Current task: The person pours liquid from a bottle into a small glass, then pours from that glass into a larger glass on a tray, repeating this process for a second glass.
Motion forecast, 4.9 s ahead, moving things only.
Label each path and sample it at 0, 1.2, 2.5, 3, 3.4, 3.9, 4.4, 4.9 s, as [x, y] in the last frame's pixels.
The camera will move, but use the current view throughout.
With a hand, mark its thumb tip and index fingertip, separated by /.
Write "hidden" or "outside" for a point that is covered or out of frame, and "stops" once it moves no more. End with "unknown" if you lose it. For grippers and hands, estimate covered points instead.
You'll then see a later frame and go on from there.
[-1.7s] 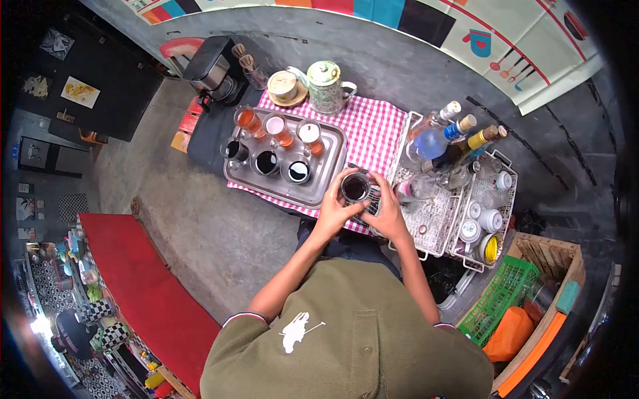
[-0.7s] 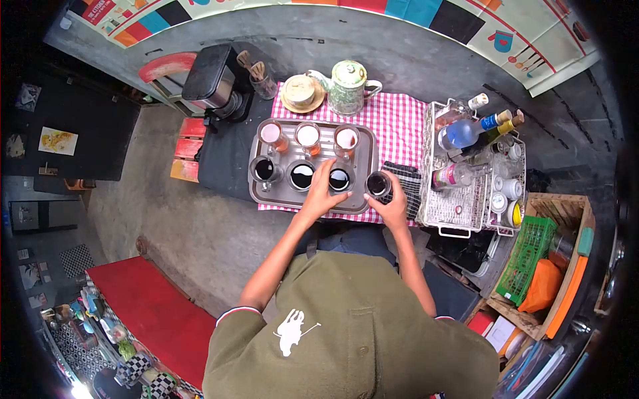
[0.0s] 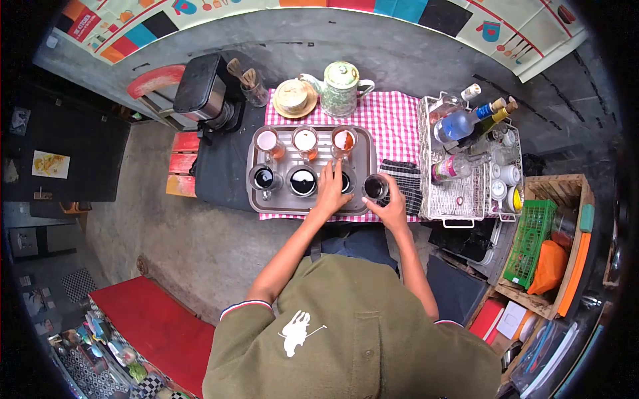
small clear glass: [375, 188] [374, 192] [367, 192] [365, 187] [360, 193] [358, 201] stops
larger glass mug of dark liquid: [343, 181] [343, 182] [345, 189] [345, 185] [344, 189] [345, 198] stops
left hand: [350, 197]/[337, 159] [350, 199]/[329, 166] [355, 212]/[337, 170] [355, 207]/[337, 162] [359, 213]/[336, 167] [356, 219]/[336, 174] stops
right hand: [364, 200]/[380, 174] [362, 203]/[377, 179] [354, 207]/[375, 178] [355, 202]/[375, 171] [351, 208]/[369, 177] [351, 216]/[365, 184] stops

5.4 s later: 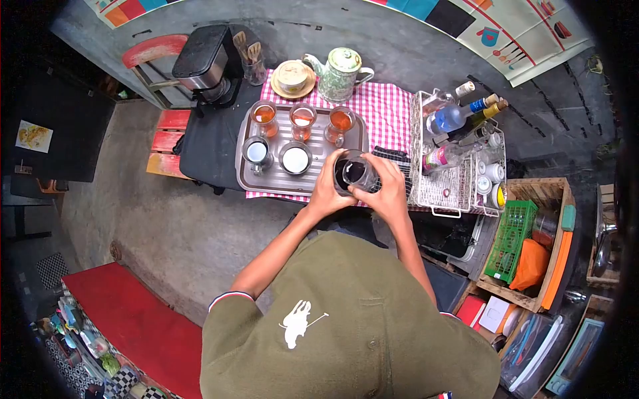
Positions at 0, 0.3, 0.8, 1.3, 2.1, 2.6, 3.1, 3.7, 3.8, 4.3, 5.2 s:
right hand: [354, 190]/[365, 157] [354, 190]/[365, 156] [352, 191]/[361, 158] [351, 189]/[358, 155] [352, 186]/[359, 153] [349, 185]/[357, 152] [350, 187]/[357, 153] [351, 183]/[360, 152] [351, 182]/[362, 154] [354, 181]/[374, 163] [354, 175]/[370, 156]

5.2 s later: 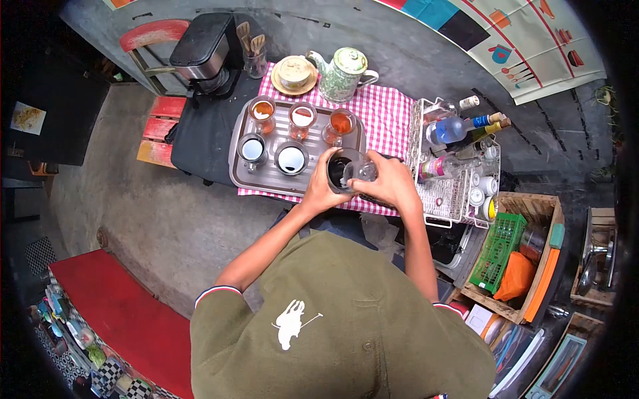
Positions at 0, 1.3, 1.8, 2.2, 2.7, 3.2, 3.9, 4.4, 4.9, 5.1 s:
small clear glass: [359, 173] [368, 176] [379, 173] [380, 175] [388, 174] [389, 176] [389, 182] [398, 195] [416, 194] [417, 189]
left hand: [355, 193]/[336, 148] [342, 187]/[323, 152] [340, 183]/[321, 151] [337, 183]/[322, 149] [343, 182]/[337, 145] [342, 182]/[338, 143] [348, 181]/[345, 146] [392, 219]/[394, 174] [410, 209]/[414, 177] [418, 204]/[416, 173]
right hand: [353, 184]/[371, 164] [363, 183]/[369, 166] [369, 180]/[378, 164] [370, 181]/[378, 165] [380, 181]/[389, 166] [381, 183]/[392, 167] [378, 191]/[391, 172] [388, 204]/[403, 183] [409, 207]/[420, 183] [431, 204]/[437, 181]

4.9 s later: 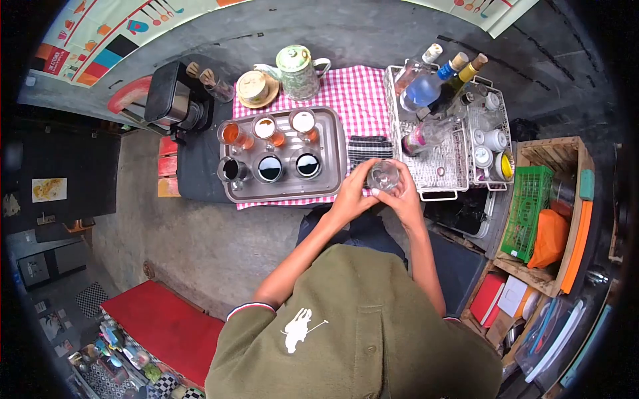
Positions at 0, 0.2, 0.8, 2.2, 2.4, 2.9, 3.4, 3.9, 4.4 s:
small clear glass: [383, 177] [385, 170] [394, 151] [400, 145] stops
clear bottle with pink label: [426, 135] [426, 135] [426, 135] [425, 134] [428, 135] [444, 144] [441, 166] [442, 171] [443, 174]
left hand: [381, 194]/[375, 158] [389, 186]/[378, 153] [405, 164]/[388, 136] [410, 156]/[394, 129] stops
right hand: [374, 192]/[387, 162] [400, 184]/[407, 155] [425, 150]/[446, 127] [415, 147]/[424, 123] [419, 147]/[425, 123] [442, 163]/[436, 129] [446, 189]/[438, 159] [447, 191]/[443, 168] [448, 193]/[446, 170]

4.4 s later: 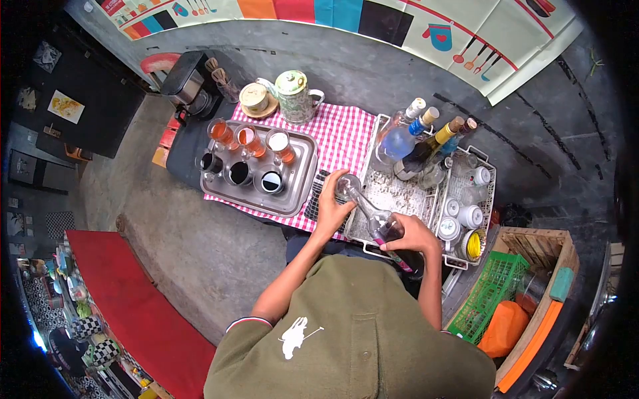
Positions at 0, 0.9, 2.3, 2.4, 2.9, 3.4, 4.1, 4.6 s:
right hand: [383, 250]/[394, 228] [384, 253]/[393, 233] [384, 256]/[392, 236] [385, 255]/[391, 236] [385, 254]/[394, 238] [383, 252]/[391, 236] [381, 250]/[389, 228] [383, 240]/[387, 213]

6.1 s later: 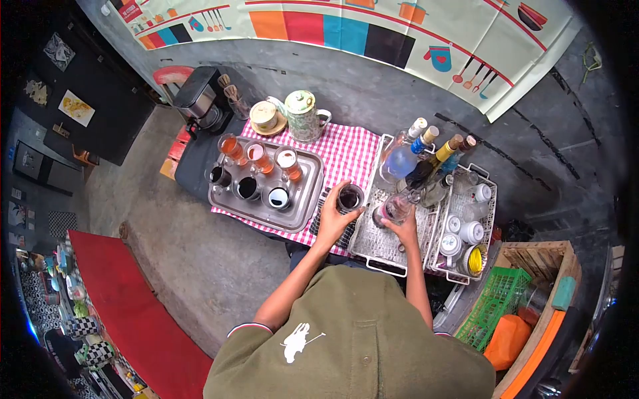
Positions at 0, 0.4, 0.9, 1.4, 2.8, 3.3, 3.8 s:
small clear glass: [349, 198] [353, 198] [351, 200] [322, 205] [293, 208] stops
left hand: [362, 211]/[349, 182] [364, 209]/[351, 181] [365, 214]/[350, 181] [335, 219]/[322, 189] [280, 216]/[273, 179] stops
right hand: [381, 220]/[404, 196] [385, 221]/[411, 189] [400, 223]/[411, 209] [331, 226]/[336, 190] [281, 214]/[300, 197] stops

